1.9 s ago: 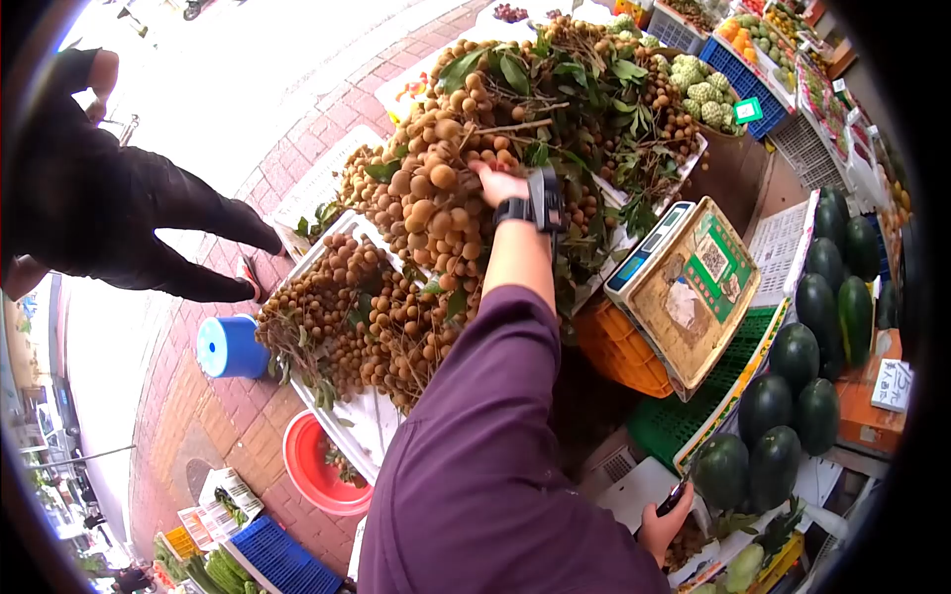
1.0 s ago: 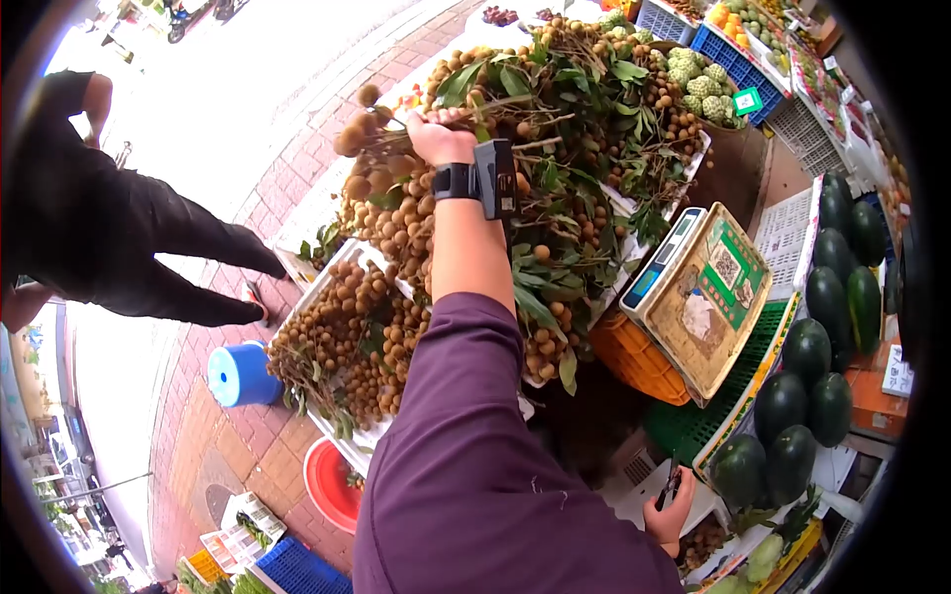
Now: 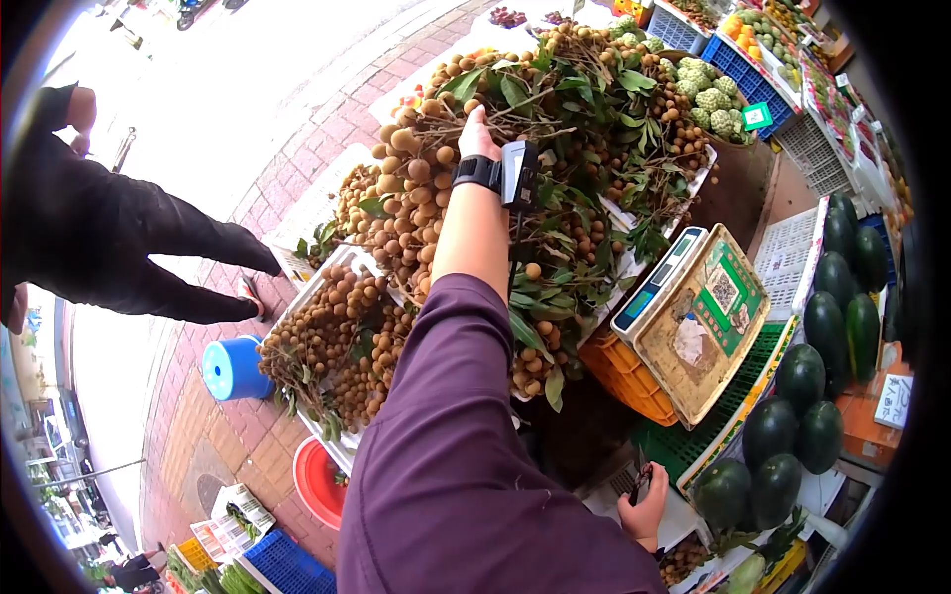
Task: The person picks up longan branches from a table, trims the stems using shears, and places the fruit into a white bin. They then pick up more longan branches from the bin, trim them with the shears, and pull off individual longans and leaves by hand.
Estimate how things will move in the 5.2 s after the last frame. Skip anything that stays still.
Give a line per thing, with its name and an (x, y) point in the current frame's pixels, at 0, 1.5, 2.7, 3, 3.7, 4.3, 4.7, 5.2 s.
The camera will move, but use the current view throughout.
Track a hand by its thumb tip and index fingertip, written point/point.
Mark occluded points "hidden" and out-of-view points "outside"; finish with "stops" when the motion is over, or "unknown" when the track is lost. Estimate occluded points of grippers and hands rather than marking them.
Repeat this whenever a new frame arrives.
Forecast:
metal pruning shears with black handles: (642, 478) (639, 481) (640, 484) (638, 489) (626, 494) (619, 507) (610, 502) (616, 509)
large bunch of longan branches: (428, 153) (476, 182) (457, 141) (450, 148) (472, 149) (500, 160) (496, 155) (493, 144)
left hand: (480, 102)/(486, 104) (468, 115)/(467, 106) (533, 132)/(500, 134) (527, 161)/(503, 151) (528, 164)/(517, 160) (549, 177)/(542, 172) (537, 188)/(541, 175) (492, 195)/(500, 169)
right hand: (627, 496)/(653, 465) (629, 495)/(653, 464) (627, 496)/(653, 467) (625, 499)/(651, 471) (617, 507)/(643, 482) (607, 521)/(635, 496) (600, 516)/(629, 493) (605, 524)/(635, 504)

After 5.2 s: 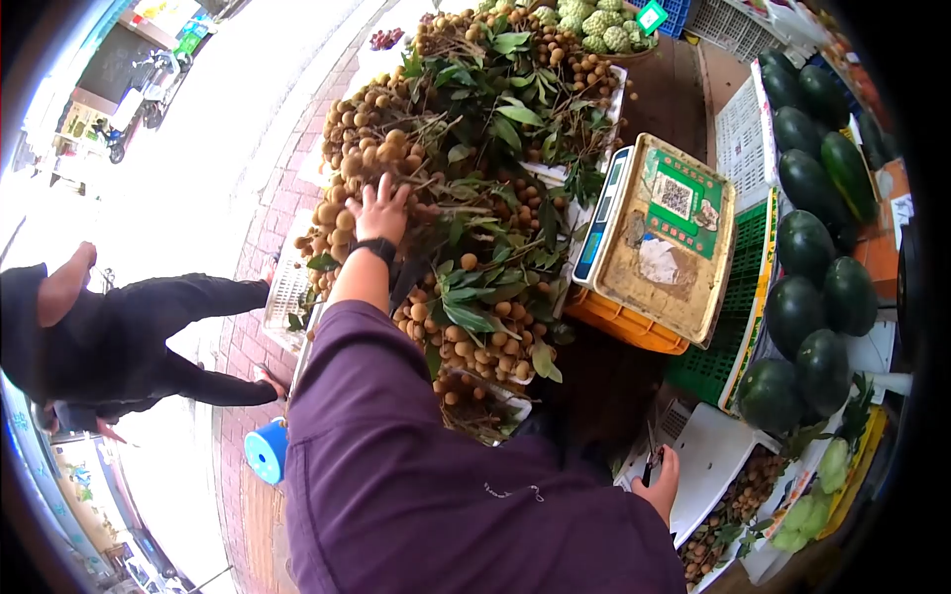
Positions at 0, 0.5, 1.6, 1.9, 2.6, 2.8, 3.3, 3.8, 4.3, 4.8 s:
metal pruning shears with black handles: (652, 457) (656, 452) (749, 501) (736, 558) (698, 570) (702, 552) stops
leafy longan branch with a small fruit cluster: hidden hidden (787, 449) (787, 449) (787, 449) (788, 448) (768, 467) (759, 483) (748, 499) (737, 555)
small longan sprig with a bare stem: hidden hidden hidden hidden hidden hidden hidden hidden (724, 551) outside
left hand: (404, 212)/(402, 185) (406, 226)/(408, 184) (671, 518)/(703, 489) (686, 566)/(710, 541) (723, 543)/(723, 531) (771, 483)/(771, 478) (767, 491)/(768, 484) (768, 506)/(765, 510) (761, 515)/(755, 519) (747, 567)/(743, 567)
right hand: (640, 478)/(666, 447) (643, 469)/(670, 437) (718, 511)/(751, 494) (715, 565)/(741, 551) (681, 567)/(679, 564) (678, 559)/(684, 566) (685, 546)/(694, 549) (688, 572)/(689, 571) (715, 545)/(716, 542) outside

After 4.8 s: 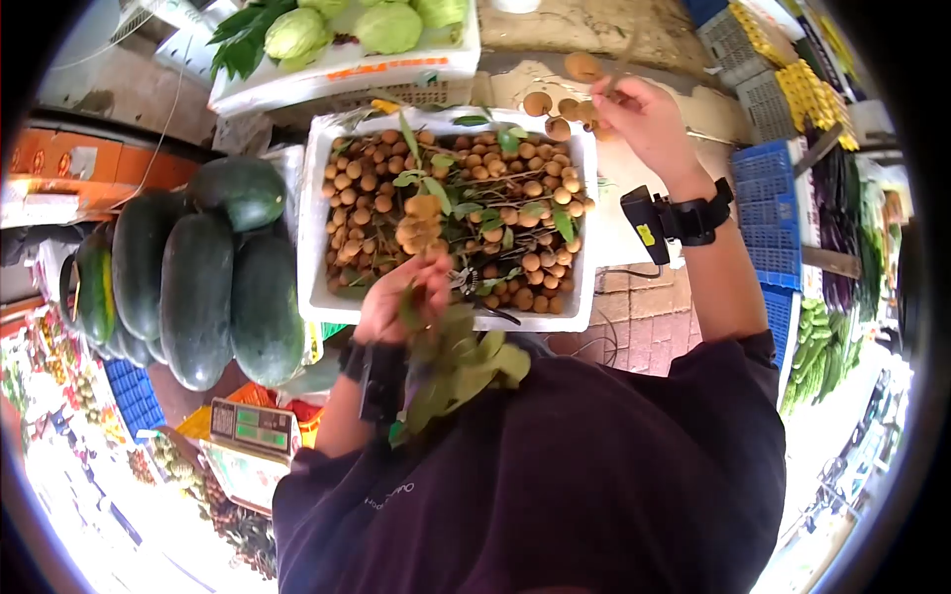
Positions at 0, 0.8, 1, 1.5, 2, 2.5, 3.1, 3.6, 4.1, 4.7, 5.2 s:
metal pruning shears with black handles: (470, 288) (470, 288) (470, 288) (471, 285) (472, 282) (489, 274) (468, 263) (359, 312) (357, 312) (372, 301) (316, 311)
leafy longan branch with a small fruit cluster: (425, 282) (485, 226) (476, 213) (398, 243) (332, 354) (331, 352) (347, 358) (353, 346) (348, 346) (330, 348) (317, 329)
small longan sprig with a bare stem: (582, 101) (619, 179) (600, 168) (533, 279) hidden hidden hidden hidden hidden hidden hidden
left hand: (425, 268)/(436, 259) (471, 207)/(475, 210) (461, 203)/(464, 207) (361, 251)/(369, 242) (331, 359)/(338, 346) (333, 333)/(334, 337) (352, 371)/(357, 373) (351, 365)/(350, 369) (349, 367)/(349, 374) (326, 368)/(327, 372) (296, 349)/(294, 343)
right hand: (600, 96)/(595, 97) (607, 185)/(607, 188) (592, 174)/(593, 174) (528, 280)/(539, 272) (497, 284)/(500, 255) (526, 291)/(510, 255) (519, 282)/(496, 234) (412, 292)/(385, 279) (408, 306)/(387, 287) (414, 308)/(403, 288) (342, 332)/(327, 327)

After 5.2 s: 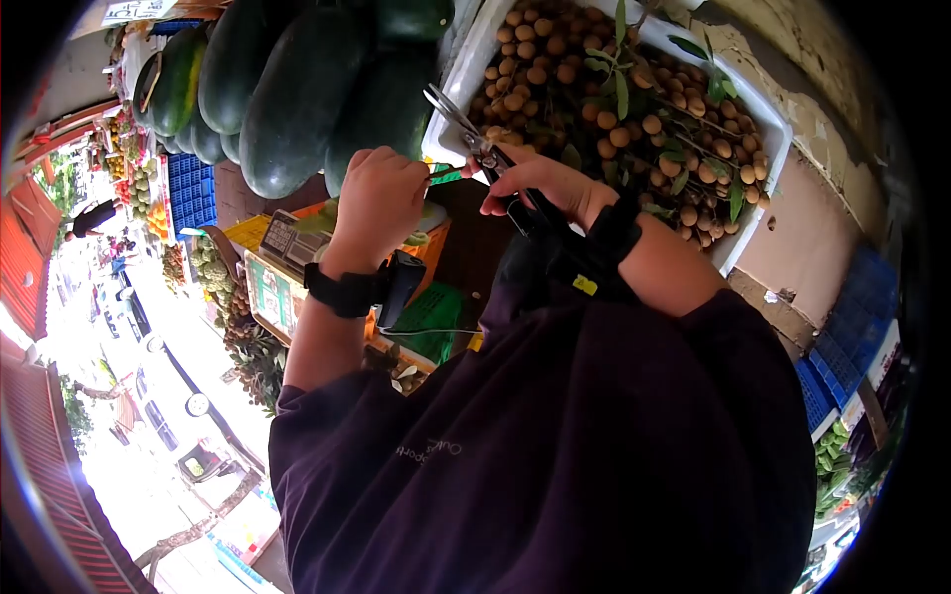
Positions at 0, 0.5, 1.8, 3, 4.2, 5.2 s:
metal pruning shears with black handles: (483, 148) (520, 123) (738, 295) (683, 220) (730, 330) (728, 364)
leafy longan branch with a small fruit cluster: (450, 171) (469, 129) (573, 109) (612, 130) (756, 290) (752, 318)
left hand: (422, 183)/(422, 176) (411, 171)/(420, 163) (580, 135)/(598, 143) (617, 193)/(606, 193) (735, 301)/(724, 289) (737, 320)/(731, 305)
right hand: (494, 186)/(470, 173) (524, 131)/(493, 142) (745, 379)/(683, 277) (691, 291)/(690, 208) (707, 352)/(706, 336) (713, 394)/(702, 354)

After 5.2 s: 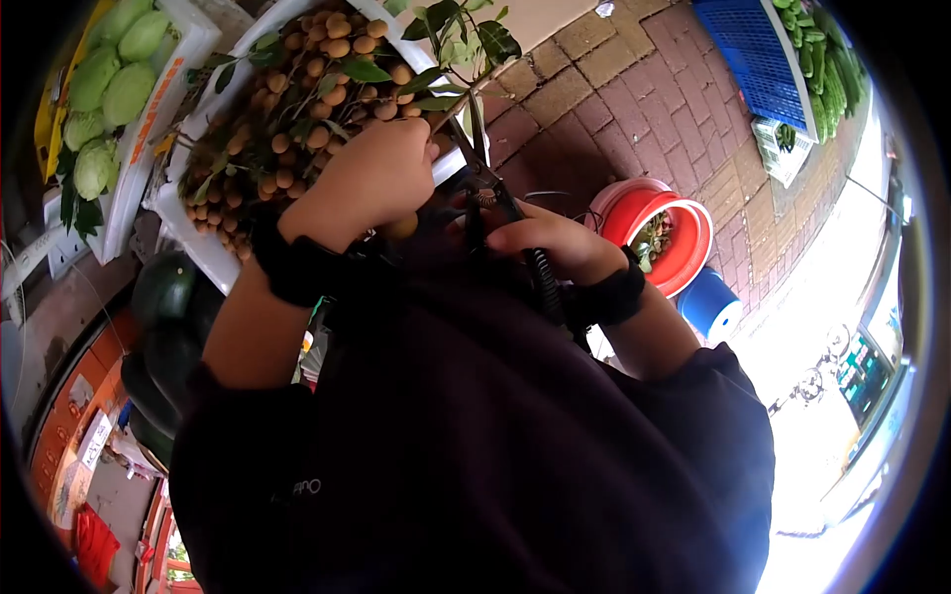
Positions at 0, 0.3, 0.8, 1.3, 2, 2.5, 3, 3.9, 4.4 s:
metal pruning shears with black handles: (484, 184) (467, 197) (457, 168) (503, 177) (528, 154) (525, 190) (530, 192) (638, 52) (596, 76)
leafy longan branch with a small fruit cluster: (449, 116) (421, 128) (404, 111) (451, 114) (513, 118) (521, 128) (521, 143) (451, 71) (508, 118)
left hand: (432, 149)/(414, 151) (408, 162)/(395, 167) (390, 163)/(369, 176) (437, 166)/(414, 177) (493, 148)/(482, 147) (500, 172)/(493, 167) (513, 179)/(490, 179) (508, 165)/(459, 142) (501, 165)/(475, 172)
right hand: (493, 240)/(457, 218) (491, 292)/(444, 245) (494, 259)/(451, 195) (513, 249)/(503, 201) (506, 201)/(509, 181) (502, 247)/(478, 226) (519, 265)/(489, 222) (650, 215)/(634, 228) (624, 142)/(518, 126)

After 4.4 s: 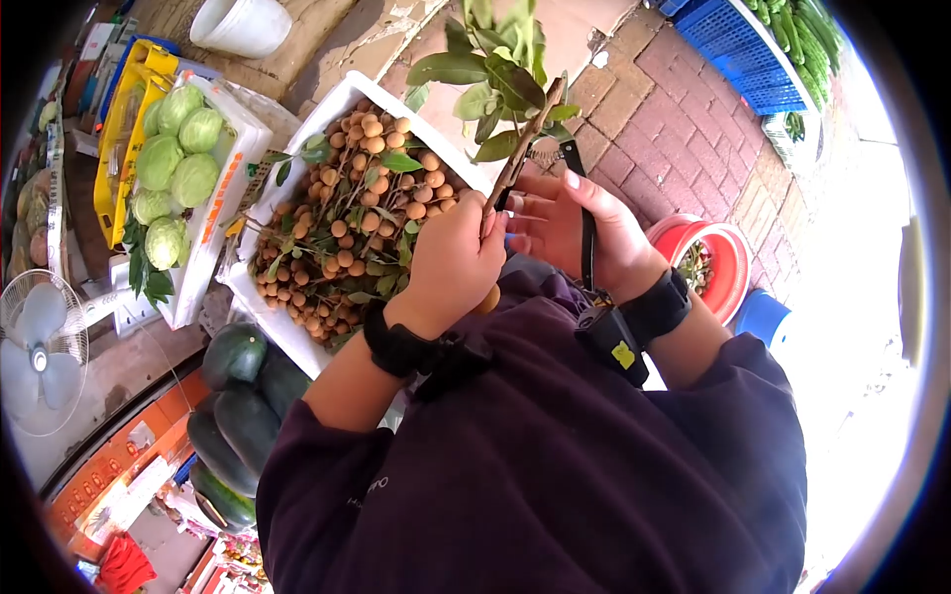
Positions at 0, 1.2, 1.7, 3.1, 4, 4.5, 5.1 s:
metal pruning shears with black handles: (545, 131) (556, 129) (598, 180) (591, 201) (592, 153) (511, 189) (505, 217)
leafy longan branch with a small fruit cluster: (502, 181) (530, 165) (518, 149) (580, 199) (442, 132) (422, 204) (435, 233)
left hand: (504, 218)/(486, 227) (538, 203)/(514, 209) (524, 183)/(502, 196) (586, 206)/(570, 227) (452, 134)/(458, 164) (444, 235)/(439, 228) (455, 247)/(462, 257)
right hand: (573, 173)/(505, 185) (552, 176)/(512, 165) (639, 233)/(617, 201) (600, 243)/(596, 250) (617, 198)/(594, 152) (569, 234)/(524, 182) (544, 251)/(515, 224)

